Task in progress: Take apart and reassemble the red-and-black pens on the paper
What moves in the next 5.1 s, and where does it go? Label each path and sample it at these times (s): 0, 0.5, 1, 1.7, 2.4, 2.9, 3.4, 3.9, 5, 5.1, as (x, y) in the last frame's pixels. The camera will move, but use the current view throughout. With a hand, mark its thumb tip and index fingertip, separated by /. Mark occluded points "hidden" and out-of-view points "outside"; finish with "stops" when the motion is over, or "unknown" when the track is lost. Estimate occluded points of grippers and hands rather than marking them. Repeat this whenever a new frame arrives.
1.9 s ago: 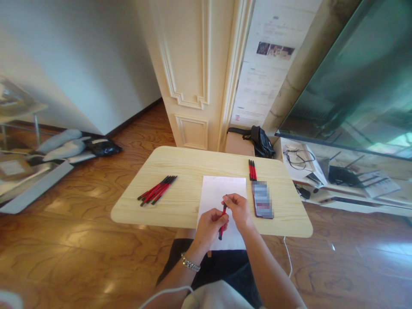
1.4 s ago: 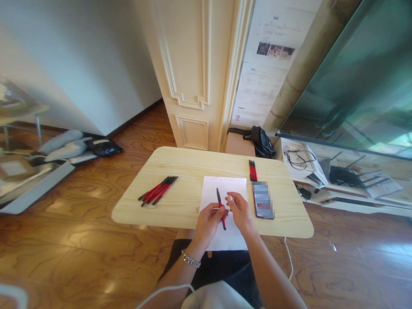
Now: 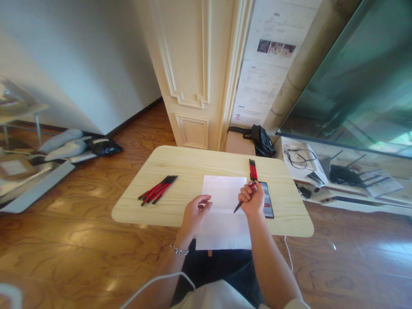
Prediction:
red-and-black pen: (245, 197) (244, 196) (234, 189) (220, 185) (217, 187) (235, 183) (244, 193) (242, 194) (264, 170) (262, 170)
left hand: (211, 203)/(211, 198) (205, 199)/(209, 191) (207, 206)/(209, 195) (207, 206)/(208, 194) (207, 205)/(208, 193) (206, 203)/(208, 192) (209, 199)/(211, 194) (237, 208)/(239, 203) (231, 206)/(230, 201) (230, 205)/(229, 201)
right hand: (256, 180)/(250, 186) (257, 179)/(249, 185) (245, 171)/(238, 178) (211, 183)/(211, 185) (207, 187)/(207, 189) (232, 180)/(233, 174) (258, 177)/(248, 184) (261, 183)/(255, 183) (264, 171)/(264, 172) (262, 171)/(262, 172)

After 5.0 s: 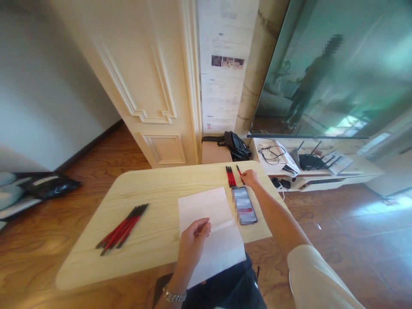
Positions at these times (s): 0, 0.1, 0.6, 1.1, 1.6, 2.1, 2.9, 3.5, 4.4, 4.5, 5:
red-and-black pen: (241, 175) (239, 175) (235, 176) stops
red-and-black pen (red barrel): hidden hidden hidden hidden hidden (120, 237) (200, 220) (198, 222) (199, 236) (201, 237) (203, 235)
left hand: (210, 225)/(209, 219) (208, 225)/(208, 219) (207, 227)/(207, 222) (203, 227)/(203, 224) (150, 233)/(151, 231) (130, 235)/(129, 236) (196, 228)/(195, 230) (183, 242)/(183, 239) (198, 231)/(206, 231) (200, 230)/(208, 232) (205, 231)/(208, 237)
right hand: (241, 177)/(241, 177) (239, 177)/(240, 178) (235, 179)/(237, 180) (236, 177)/(237, 179) (215, 212)/(215, 217) (208, 229)/(209, 231) (217, 232)/(217, 241) (211, 223)/(212, 228) (201, 220)/(201, 229) (202, 222)/(200, 226) (201, 213)/(201, 223)

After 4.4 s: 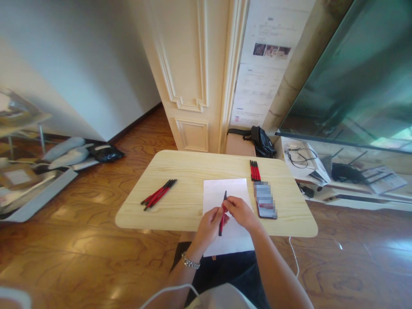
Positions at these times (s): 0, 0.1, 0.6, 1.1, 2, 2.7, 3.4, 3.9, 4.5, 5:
red-and-black pen (red barrel): (223, 215) (224, 216) (226, 215) (226, 218) (225, 223) (226, 223) (226, 223) (225, 224) (225, 228) (218, 231)
thin pen refill: hidden hidden hidden hidden hidden hidden hidden hidden (226, 207) (218, 208)
right hand: (226, 201)/(225, 209) (227, 203)/(224, 207) (227, 195)/(225, 204) (227, 196)/(224, 204) (229, 196)/(225, 199) (230, 196)/(224, 198) (228, 197)/(223, 198) (227, 199)/(226, 199) (230, 191)/(227, 190) (219, 197)/(220, 198)

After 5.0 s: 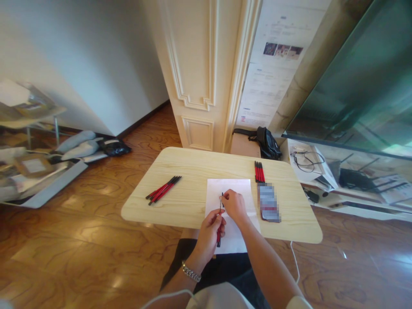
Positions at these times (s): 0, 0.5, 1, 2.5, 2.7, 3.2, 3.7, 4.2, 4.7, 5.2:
red-and-black pen (red barrel): (220, 230) (223, 228) (222, 229) (231, 227) (231, 229) (231, 228) (231, 226) (235, 220) (241, 199) (242, 199)
thin pen refill: (221, 207) (222, 208) (223, 208) (234, 199) stops
left hand: (222, 215)/(224, 211) (226, 214)/(228, 211) (225, 215)/(228, 212) (233, 213)/(236, 216) (233, 214)/(235, 219) (230, 213)/(230, 217) (230, 213)/(230, 215) (232, 208)/(232, 208) (224, 218)/(225, 215) (225, 214)/(225, 211)
right hand: (222, 196)/(223, 197) (227, 199)/(224, 203) (228, 198)/(231, 202) (235, 207)/(229, 208) (234, 209)/(230, 206) (240, 199)/(236, 196) (237, 200)/(234, 199) (235, 216)/(233, 213) (242, 199)/(241, 200) (249, 207)/(246, 207)

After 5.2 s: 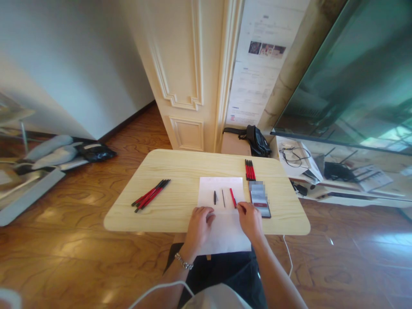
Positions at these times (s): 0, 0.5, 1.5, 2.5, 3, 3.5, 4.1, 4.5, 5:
red-and-black pen (red barrel): (233, 198) (233, 196) (210, 214) (215, 214) stops
right hand: (241, 206)/(237, 206) (232, 194)/(234, 195) (230, 198)/(226, 198) (225, 203)/(222, 200) (223, 207)/(218, 204) (223, 193)/(226, 195) (228, 189)/(226, 187) (221, 200)/(220, 201) (221, 203)/(221, 206)

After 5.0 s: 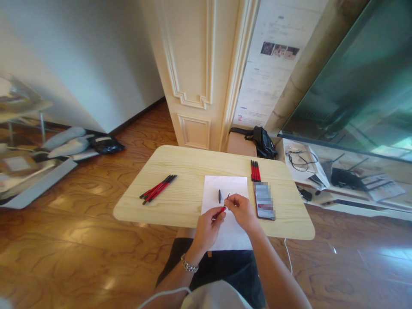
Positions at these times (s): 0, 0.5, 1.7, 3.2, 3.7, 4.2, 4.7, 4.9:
black pen grip tip: (220, 196) (220, 196) (220, 196) (228, 181) (228, 184) (222, 196) (225, 199) (225, 202)
right hand: (227, 201)/(226, 204) (224, 197)/(223, 197) (230, 189)/(228, 187) (232, 180)/(230, 181) (230, 182)/(228, 183) (223, 197)/(221, 197) (223, 202)/(223, 200) (222, 203)/(227, 209)

